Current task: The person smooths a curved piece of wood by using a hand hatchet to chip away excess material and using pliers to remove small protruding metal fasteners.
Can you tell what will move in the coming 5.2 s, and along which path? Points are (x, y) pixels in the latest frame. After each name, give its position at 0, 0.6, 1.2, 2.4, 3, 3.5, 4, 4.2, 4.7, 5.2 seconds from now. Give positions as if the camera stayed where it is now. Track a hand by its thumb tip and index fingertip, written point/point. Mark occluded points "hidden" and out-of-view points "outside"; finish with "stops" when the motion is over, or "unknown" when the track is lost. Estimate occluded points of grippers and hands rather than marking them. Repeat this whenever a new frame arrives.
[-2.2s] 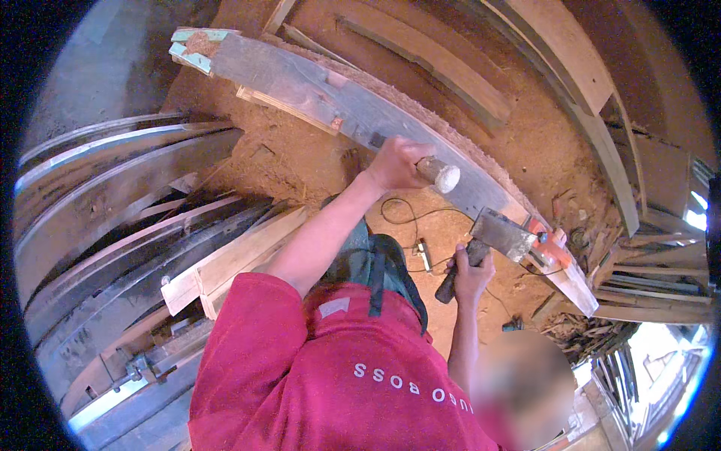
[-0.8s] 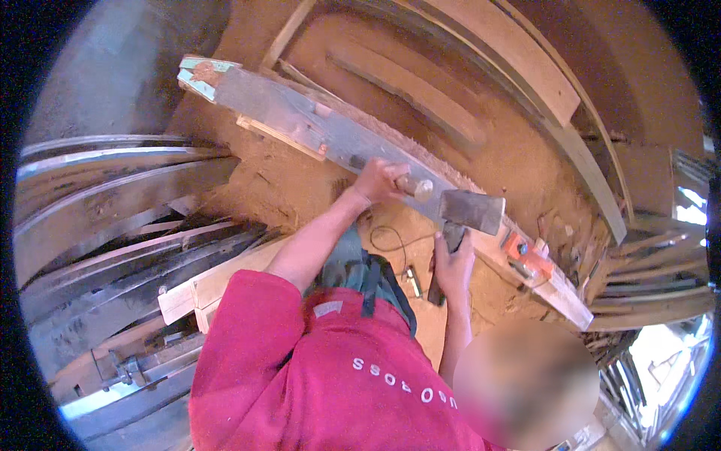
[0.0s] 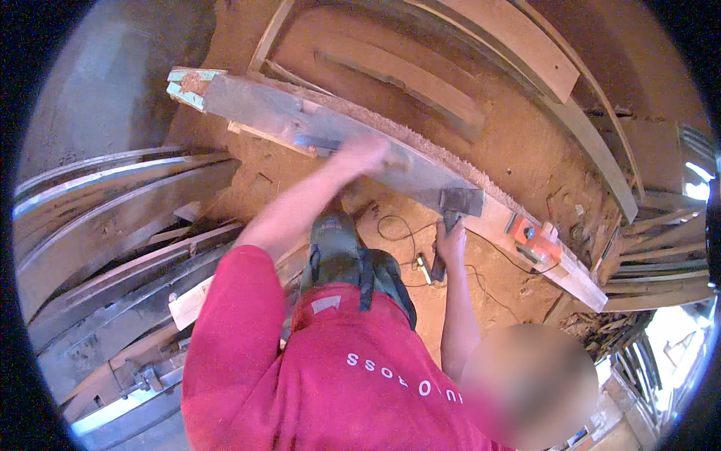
hand hatchet with dark handle: (455, 214) (455, 211) (458, 211) (323, 78) (261, 110) (417, 177) (422, 184) stops
wooden-handled chisel: (358, 153) (298, 115) (301, 175) (291, 118) (285, 115) (281, 112) (344, 177) (357, 190) (289, 115) (375, 228)
left hand: (377, 167)/(380, 153) (304, 125)/(297, 121) (311, 174)/(313, 163) (306, 108)/(302, 109) (318, 117)/(308, 110) (287, 97)/(288, 108) (351, 175)/(341, 163) (363, 196)/(358, 184) (291, 123)/(286, 116) (390, 236)/(389, 214)
right hand: (441, 216)/(450, 220) (441, 218)/(452, 220) (439, 221)/(453, 218) (324, 133)/(350, 95) (286, 132)/(304, 101) (409, 194)/(422, 187) (410, 203)/(428, 195) (407, 200)/(422, 196) stops

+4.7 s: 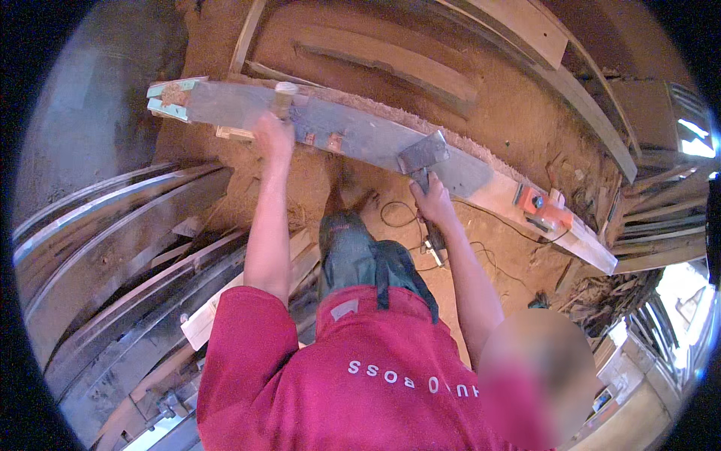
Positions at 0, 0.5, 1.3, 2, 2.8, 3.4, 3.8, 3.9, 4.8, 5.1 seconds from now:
hand hatchet with dark handle: (422, 165) (425, 166) (479, 217) (524, 259) (501, 230) (467, 199) (440, 176) (439, 175) (244, 85) (284, 107)
wooden-handled chisel: (281, 110) (386, 216) (414, 168) (412, 169) (414, 167) (291, 122) (304, 125) (305, 125) (311, 117) (318, 123)
left hand: (284, 119)/(278, 113) (403, 222)/(399, 200) (430, 189)/(432, 162) (422, 188)/(426, 160) (437, 188)/(435, 169) (309, 105)/(297, 105) (323, 111)/(301, 109) (323, 111)/(301, 109) (333, 104)/(320, 102) (328, 105)/(318, 102)
right hand: (413, 182)/(427, 176) (413, 187)/(425, 181) (464, 228)/(466, 235) (481, 247)/(480, 246) (477, 235)/(481, 238) (444, 216)/(452, 221) (425, 203)/(440, 198) (425, 203)/(440, 197) (275, 126)/(285, 72) (314, 131)/(330, 104)

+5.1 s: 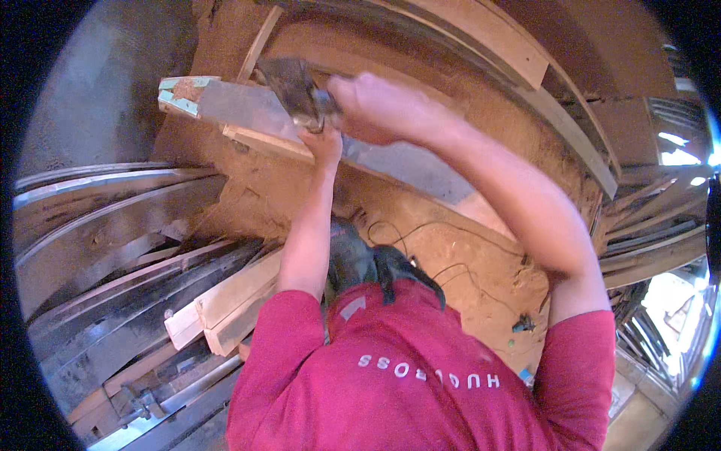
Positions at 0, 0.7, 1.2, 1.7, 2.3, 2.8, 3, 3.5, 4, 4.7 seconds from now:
hand hatchet with dark handle: (299, 95) (256, 90) (413, 157) (416, 174) (419, 179) (421, 181) (421, 183) (405, 195) (417, 203) (489, 231)
wooden-handled chisel: (315, 127) (291, 129) (299, 137) (325, 143) (329, 192) (318, 176) (326, 209) (290, 263) (272, 280) (407, 152)
left hand: (326, 111)/(316, 108) (312, 118)/(301, 115) (281, 116)/(288, 121) (328, 143)/(326, 138) (345, 191)/(345, 178) (333, 183)/(337, 177) (339, 215)/(343, 208) (299, 265)/(291, 260) (284, 280)/(277, 277) (429, 169)/(416, 150)
right hand: (323, 117)/(338, 97) (284, 111)/(298, 84) (410, 176)/(421, 166) (411, 193)/(426, 187) (411, 196)/(422, 197) (412, 197)/(422, 195) (411, 199)/(420, 197) (407, 201)/(404, 205) (418, 207)/(419, 211) (479, 239)/(489, 239)

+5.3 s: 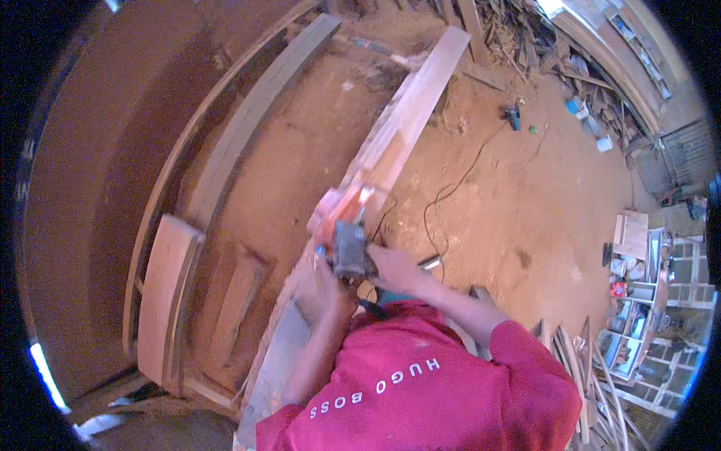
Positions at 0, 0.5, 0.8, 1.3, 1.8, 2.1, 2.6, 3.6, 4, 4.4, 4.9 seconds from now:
hand hatchet with dark handle: (351, 253) (423, 171) (439, 127) (418, 77) (425, 65) (427, 72) (427, 72) (427, 72) (427, 72) hidden hidden
wooden-handled chisel: (327, 265) (368, 196) hidden hidden hidden hidden hidden hidden hidden hidden hidden
black pliers with orange bands: (372, 46) (372, 46) (372, 46) (372, 46) (372, 46) (372, 46) (365, 44) (373, 380) (315, 431) (263, 429) (259, 427)
left hand: (321, 252)/(339, 248) (371, 204)/(377, 209) (337, 233)/(349, 235) (372, 253)/(380, 257) (401, 263)/(408, 268) (422, 243)/(429, 250) (464, 241)/(470, 250) (368, 371)/(362, 382) (317, 408)/(318, 421) (270, 425)/(268, 430) (271, 421)/(265, 427)
right hand: (371, 274)/(375, 254) (437, 192)/(436, 174) (448, 145)/(449, 131) (430, 90)/(428, 81) (423, 75)/(427, 66) (384, 53)/(384, 48) (359, 39)/(361, 44) (387, 389)/(375, 383) (323, 445)/(298, 444) (275, 447)/(257, 443) (266, 447)/(250, 438)

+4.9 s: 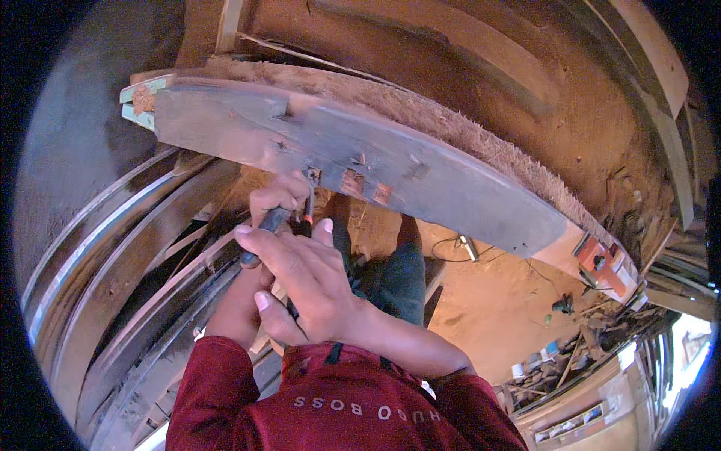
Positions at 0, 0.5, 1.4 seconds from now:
black pliers with orange bands: (295, 214) (315, 193) (236, 194)
left hand: (315, 218)/(289, 210) (312, 217)/(286, 210) (218, 175)/(208, 173)
right hand: (263, 295)/(252, 232) (231, 306)/(242, 274) (160, 202)/(166, 186)

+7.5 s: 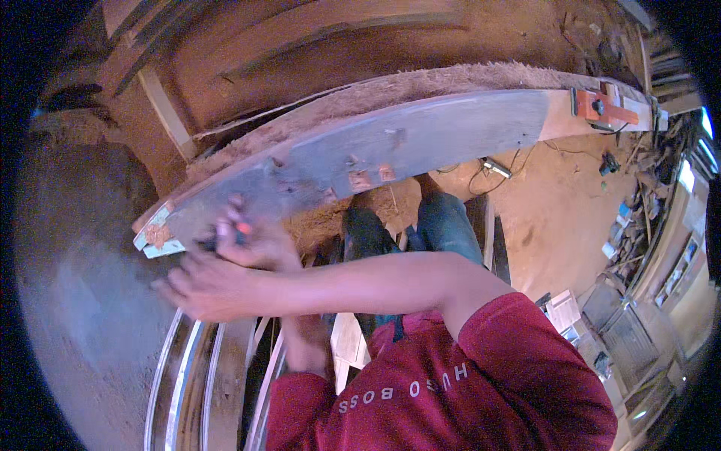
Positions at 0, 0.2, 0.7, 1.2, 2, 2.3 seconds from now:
black pliers with orange bands: (234, 228) (147, 215) (411, 243) hidden hidden hidden
left hand: (257, 227)/(246, 223) (243, 226)/(223, 218) (411, 240)/(423, 222) (457, 195)/(433, 182) (465, 211)/(450, 209) (445, 213)/(435, 207)
right hand: (192, 300)/(177, 279) (163, 334)/(112, 331) (448, 252)/(449, 215) outside (509, 146)/(475, 106) (522, 142)/(477, 89)

